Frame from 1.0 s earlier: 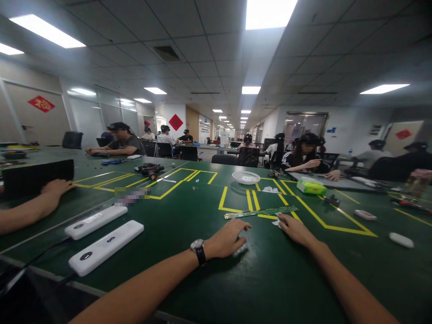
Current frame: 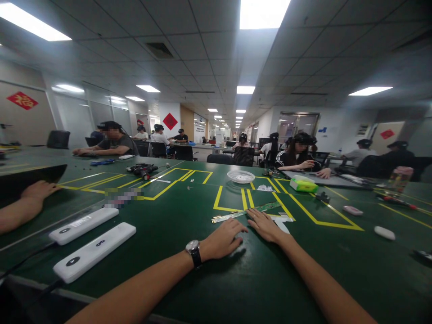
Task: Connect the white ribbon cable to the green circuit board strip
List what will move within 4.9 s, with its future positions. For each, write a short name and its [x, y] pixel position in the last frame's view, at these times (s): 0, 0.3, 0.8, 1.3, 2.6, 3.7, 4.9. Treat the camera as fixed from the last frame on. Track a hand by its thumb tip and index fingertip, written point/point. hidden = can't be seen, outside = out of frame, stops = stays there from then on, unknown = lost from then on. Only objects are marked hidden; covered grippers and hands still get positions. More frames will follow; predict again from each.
green circuit board strip: [247, 212] [254, 218] [254, 237] [263, 243] [229, 251] [227, 246] [226, 246]
white ribbon cable: [281, 223] [281, 223] [281, 223] [281, 223] [281, 223] [254, 235] [251, 252]
left hand: [242, 239]/[249, 235] [243, 239]/[249, 233] [239, 234]/[245, 229] [237, 232]/[242, 225] [236, 222]/[236, 222] [234, 215]/[236, 217] [233, 213]/[233, 214]
right hand: [249, 220]/[247, 211] [251, 220]/[248, 217] [249, 224]/[254, 221] [256, 225]/[258, 221] [230, 239]/[222, 233] [254, 226]/[254, 222] [236, 225]/[240, 231]

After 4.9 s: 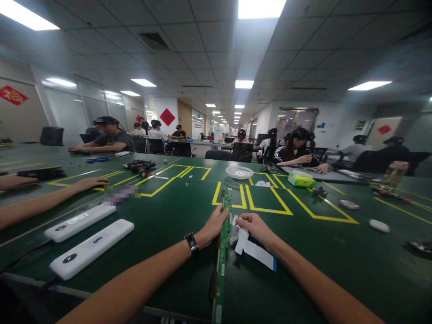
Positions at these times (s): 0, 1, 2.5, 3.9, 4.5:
green circuit board strip: [224, 241] [225, 242] [249, 216] [251, 215] [246, 219]
white ribbon cable: [250, 247] [250, 246] [276, 230] [269, 222] [264, 224]
left hand: [232, 208]/[232, 209] [231, 209]/[232, 209] [220, 199]/[222, 197] [231, 215]/[235, 210] [232, 217]/[237, 213]
right hand: [235, 220]/[239, 226] [234, 219]/[239, 227] [268, 208]/[271, 216] [268, 215]/[266, 212] [265, 216]/[261, 213]

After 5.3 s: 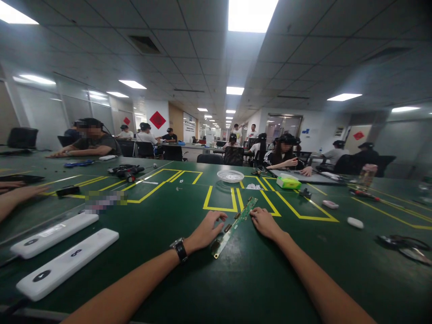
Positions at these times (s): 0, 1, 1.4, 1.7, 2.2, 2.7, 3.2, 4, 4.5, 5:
green circuit board strip: [237, 222] [242, 215] [249, 209] [245, 208] [240, 205] [240, 205] [235, 219] [227, 234] [229, 230] [223, 236]
white ribbon cable: hidden [259, 221] [260, 219] [262, 223] [260, 223] [273, 222] stops
left hand: [223, 224]/[228, 219] [224, 225]/[228, 219] [223, 224]/[228, 218] [224, 225]/[229, 219] [224, 227]/[230, 220] [224, 229]/[231, 222] [224, 225]/[229, 220] [226, 230]/[228, 224] [229, 232]/[232, 233] [231, 231]/[233, 238]
right hand: [253, 219]/[249, 216] [260, 214]/[258, 215] [264, 216]/[263, 214] [262, 216]/[259, 212] [260, 217]/[257, 212] [253, 214]/[253, 206] [242, 221]/[240, 217] [234, 232]/[233, 226] [235, 228]/[235, 225] [237, 224]/[233, 218]

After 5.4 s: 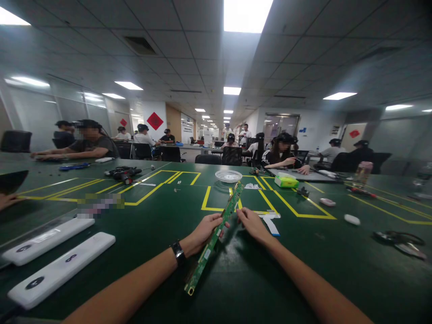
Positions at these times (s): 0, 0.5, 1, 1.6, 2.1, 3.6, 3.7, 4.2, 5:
green circuit board strip: [220, 228] [227, 239] [218, 241] [215, 241] [214, 241] [212, 243] [212, 243] [213, 243] [218, 243]
white ribbon cable: [271, 222] [271, 222] [271, 222] [252, 231] [242, 235] [238, 245] [238, 245] [240, 242] [248, 248]
left hand: [227, 219]/[230, 222] [223, 215]/[225, 221] [221, 214]/[223, 223] [219, 213]/[222, 221] [218, 212]/[221, 222] [218, 211]/[223, 221] [218, 211]/[223, 220] [221, 214]/[226, 224] [226, 219]/[230, 230]
right hand: [236, 209]/[238, 219] [227, 218]/[231, 223] [222, 226]/[224, 234] [249, 216]/[253, 217] [238, 222]/[239, 219] [226, 220]/[229, 229] [226, 220]/[229, 229] [226, 220]/[228, 228] [229, 223]/[234, 232]

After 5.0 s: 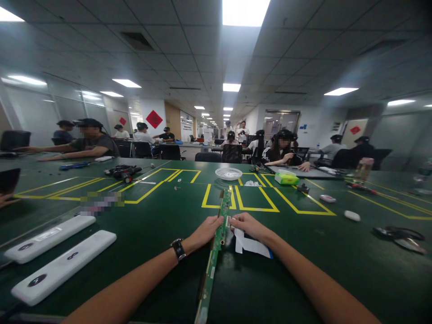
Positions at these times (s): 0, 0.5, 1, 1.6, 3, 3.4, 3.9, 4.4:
green circuit board strip: [218, 239] [239, 211] [230, 212] [233, 210] [234, 208] [237, 222] [244, 225] [223, 228]
white ribbon cable: [248, 244] [262, 227] [251, 228] [256, 223] hidden [269, 230] stops
left hand: [226, 216]/[230, 227] [209, 203]/[209, 195] [222, 222]/[228, 213] [222, 222]/[228, 215] [218, 225]/[218, 217] [234, 244]/[239, 243] [230, 232]/[236, 226] [220, 213]/[221, 211]
right hand: [230, 220]/[234, 229] [257, 204]/[260, 214] [247, 216]/[250, 213] [254, 212]/[254, 209] [246, 214]/[247, 209] [240, 215]/[242, 212] [242, 222]/[241, 218] [229, 232]/[224, 228]

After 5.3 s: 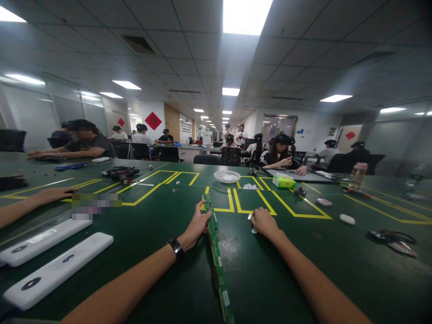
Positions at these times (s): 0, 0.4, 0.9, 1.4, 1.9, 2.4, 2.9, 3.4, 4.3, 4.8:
green circuit board strip: [215, 241] [214, 245] [209, 245] [209, 245] [210, 247] [212, 244] [233, 222] [235, 216] stops
white ribbon cable: [253, 227] [240, 239] [231, 251] [230, 252] [235, 250] [239, 249] [259, 230] [262, 230] [259, 228] [260, 225]
left hand: [212, 211]/[207, 203] [216, 213]/[217, 214] [215, 211]/[216, 215] [215, 211]/[217, 214] [219, 215]/[221, 216] [220, 216]/[222, 215] [209, 204]/[210, 198] [222, 223]/[224, 208] [225, 232]/[232, 220] [223, 231]/[229, 222]
right hand: [255, 217]/[255, 217] [232, 219]/[234, 222] [221, 225]/[226, 235] [220, 225]/[225, 236] [219, 228]/[225, 239] [221, 227]/[226, 238] [251, 207]/[253, 218] [257, 215]/[258, 216] [256, 214]/[255, 214] [260, 213]/[259, 212]

